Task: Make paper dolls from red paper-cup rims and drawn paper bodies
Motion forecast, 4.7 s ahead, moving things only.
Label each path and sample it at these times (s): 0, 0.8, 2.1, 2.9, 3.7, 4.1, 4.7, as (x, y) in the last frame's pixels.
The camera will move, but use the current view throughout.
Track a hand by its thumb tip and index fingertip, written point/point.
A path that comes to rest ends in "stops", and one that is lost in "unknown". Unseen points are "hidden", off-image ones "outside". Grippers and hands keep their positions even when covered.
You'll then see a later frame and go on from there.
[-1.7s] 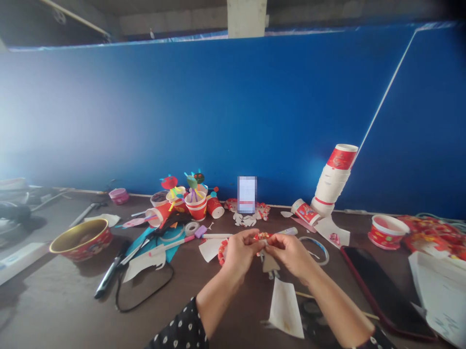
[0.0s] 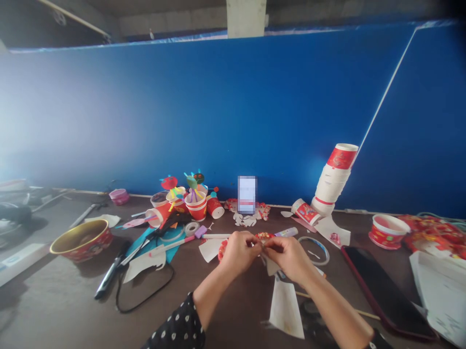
white paper doll body: (272, 266) (269, 259) (261, 258) (261, 259) (257, 256) (257, 253) (263, 256)
doll head with red paper-cup fringe: (265, 237) (265, 237) (265, 237) (265, 237) (265, 237) (266, 244) (282, 229)
purple and white glue stick: (288, 233) (288, 233) (274, 229) (272, 230) (291, 240) (295, 229) (295, 229)
left hand: (259, 245)/(263, 249) (265, 249)/(264, 248) (261, 245)/(262, 239) (261, 245)/(263, 239) (257, 244)/(255, 240) (255, 242)/(254, 237) (263, 243)/(261, 241)
right hand: (264, 247)/(261, 251) (266, 243)/(269, 245) (274, 232)/(277, 228) (272, 234)/(275, 229) (299, 237)/(288, 233) (273, 247)/(267, 228) (285, 225)/(283, 226)

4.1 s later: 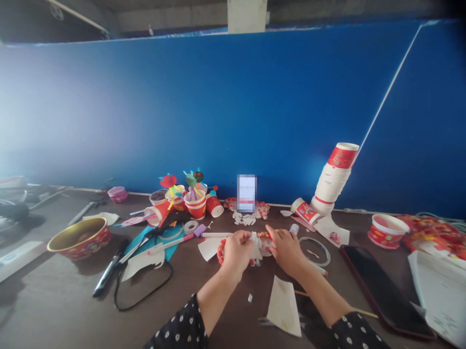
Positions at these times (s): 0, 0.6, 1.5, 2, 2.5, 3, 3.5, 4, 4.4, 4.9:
white paper doll body: (256, 252) (262, 255) (267, 263) (267, 264) (265, 266) (268, 271) (270, 269) (268, 271) (265, 267) (264, 262)
doll head with red paper-cup fringe: (265, 242) (282, 228) (269, 234) (269, 235) (267, 236) (265, 239) (268, 236) (265, 238) (261, 234) (260, 232)
left hand: (254, 241)/(254, 235) (262, 242)/(261, 240) (268, 249)/(265, 245) (270, 247)/(267, 249) (268, 245)/(266, 249) (270, 248)/(265, 251) (271, 248)/(267, 251) (272, 248)/(265, 252) (267, 243)/(264, 244) (266, 240)/(263, 241)
right hand: (272, 245)/(266, 227) (284, 224)/(282, 225) (273, 228)/(274, 234) (271, 229)/(274, 234) (269, 230)/(271, 235) (268, 234)/(269, 236) (270, 232)/(272, 234) (268, 234)/(268, 235) (267, 235)/(263, 236) (267, 237)/(265, 244)

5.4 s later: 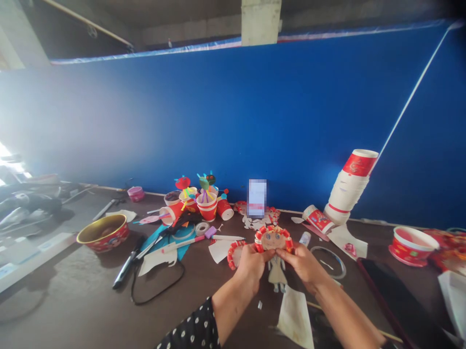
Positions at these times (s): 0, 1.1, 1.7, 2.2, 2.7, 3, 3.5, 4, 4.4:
white paper doll body: (277, 272) (283, 255) (288, 254) (292, 253) stops
doll head with red paper-cup fringe: (273, 239) (280, 232) (285, 231) (286, 234) (277, 233) stops
left hand: (281, 246)/(277, 246) (251, 228)/(254, 226) (222, 239)/(228, 229) (218, 238)/(223, 236) (221, 237)/(222, 235) (226, 234)/(226, 232) (225, 235)/(226, 233) stops
right hand: (276, 246)/(269, 243) (286, 239)/(286, 243) (291, 239)/(292, 239) (295, 238)/(298, 226) (277, 220)/(278, 219) (277, 213)/(281, 211) (276, 214)/(280, 214) (274, 213)/(280, 207) (271, 209)/(272, 205)

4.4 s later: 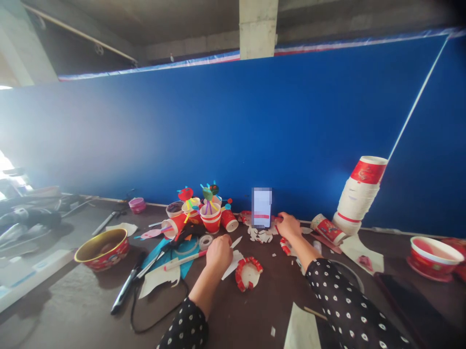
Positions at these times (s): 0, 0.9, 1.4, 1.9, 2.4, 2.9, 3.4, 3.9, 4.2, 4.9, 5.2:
doll head with red paper-cup fringe: (277, 223) (277, 223) (276, 225) (283, 221) (269, 221) (275, 238) (283, 245) (284, 246) (284, 247) (276, 250) (277, 252)
small white paper doll body: (265, 237) (265, 237) (262, 235) (272, 232) (257, 237) (265, 265) (273, 269) (258, 259) (249, 253) (233, 242) (233, 249)
left hand: (227, 249)/(231, 247) (227, 250)/(231, 247) (227, 249)/(231, 247) (230, 249)/(231, 246) (249, 237)/(244, 227) (273, 249)/(267, 255) (275, 261)/(274, 264) (268, 258)/(270, 265) (265, 256)/(269, 264) (235, 235)/(234, 231) (232, 250)/(235, 244)
right hand: (277, 219)/(278, 215) (275, 221)/(279, 216) (280, 225)/(283, 222) (290, 219)/(290, 214) (280, 218)/(277, 216) (283, 241)/(280, 226) (279, 248)/(275, 246) (277, 249)/(279, 253) (276, 250)/(280, 253) (280, 252)/(282, 251) (282, 254)/(288, 247)

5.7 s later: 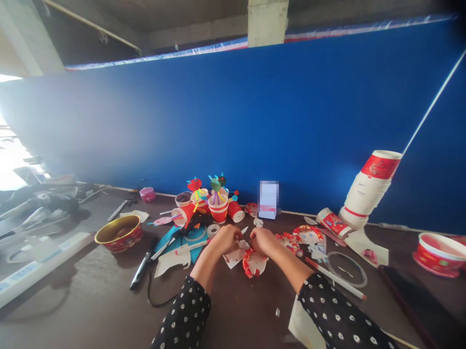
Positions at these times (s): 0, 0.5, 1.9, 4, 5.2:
small white paper doll body: (242, 244) hidden (266, 255) (275, 272) hidden
paper piece with drawn dress: (234, 257) (234, 257) (272, 259) (278, 276) (279, 283)
left hand: (234, 245)/(242, 240) (236, 246)/(242, 244) (276, 242)/(258, 244) (281, 258)/(269, 262) (262, 276)/(264, 275)
right hand: (252, 241)/(250, 241) (251, 250)/(246, 248) (274, 249)/(273, 258) (279, 262)/(287, 269) (286, 274)/(292, 282)

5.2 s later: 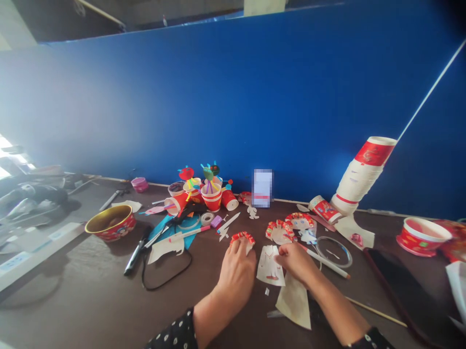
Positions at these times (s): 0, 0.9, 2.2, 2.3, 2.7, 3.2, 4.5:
white marker with pink cap: (325, 262) (325, 262) (332, 253) (333, 253) (342, 269) (326, 266) (288, 241)
left hand: (253, 260)/(256, 259) (282, 293)/(279, 287) (282, 298)/(280, 287) (282, 298)/(280, 286) (282, 293)/(280, 279) (281, 296)/(280, 286) (284, 297)/(285, 275)
right hand: (277, 258)/(282, 265) (295, 290)/(289, 293) (334, 234)/(328, 233) (336, 234)/(329, 234) (328, 240)/(318, 245) (329, 266)/(326, 266) (274, 243)/(269, 245)

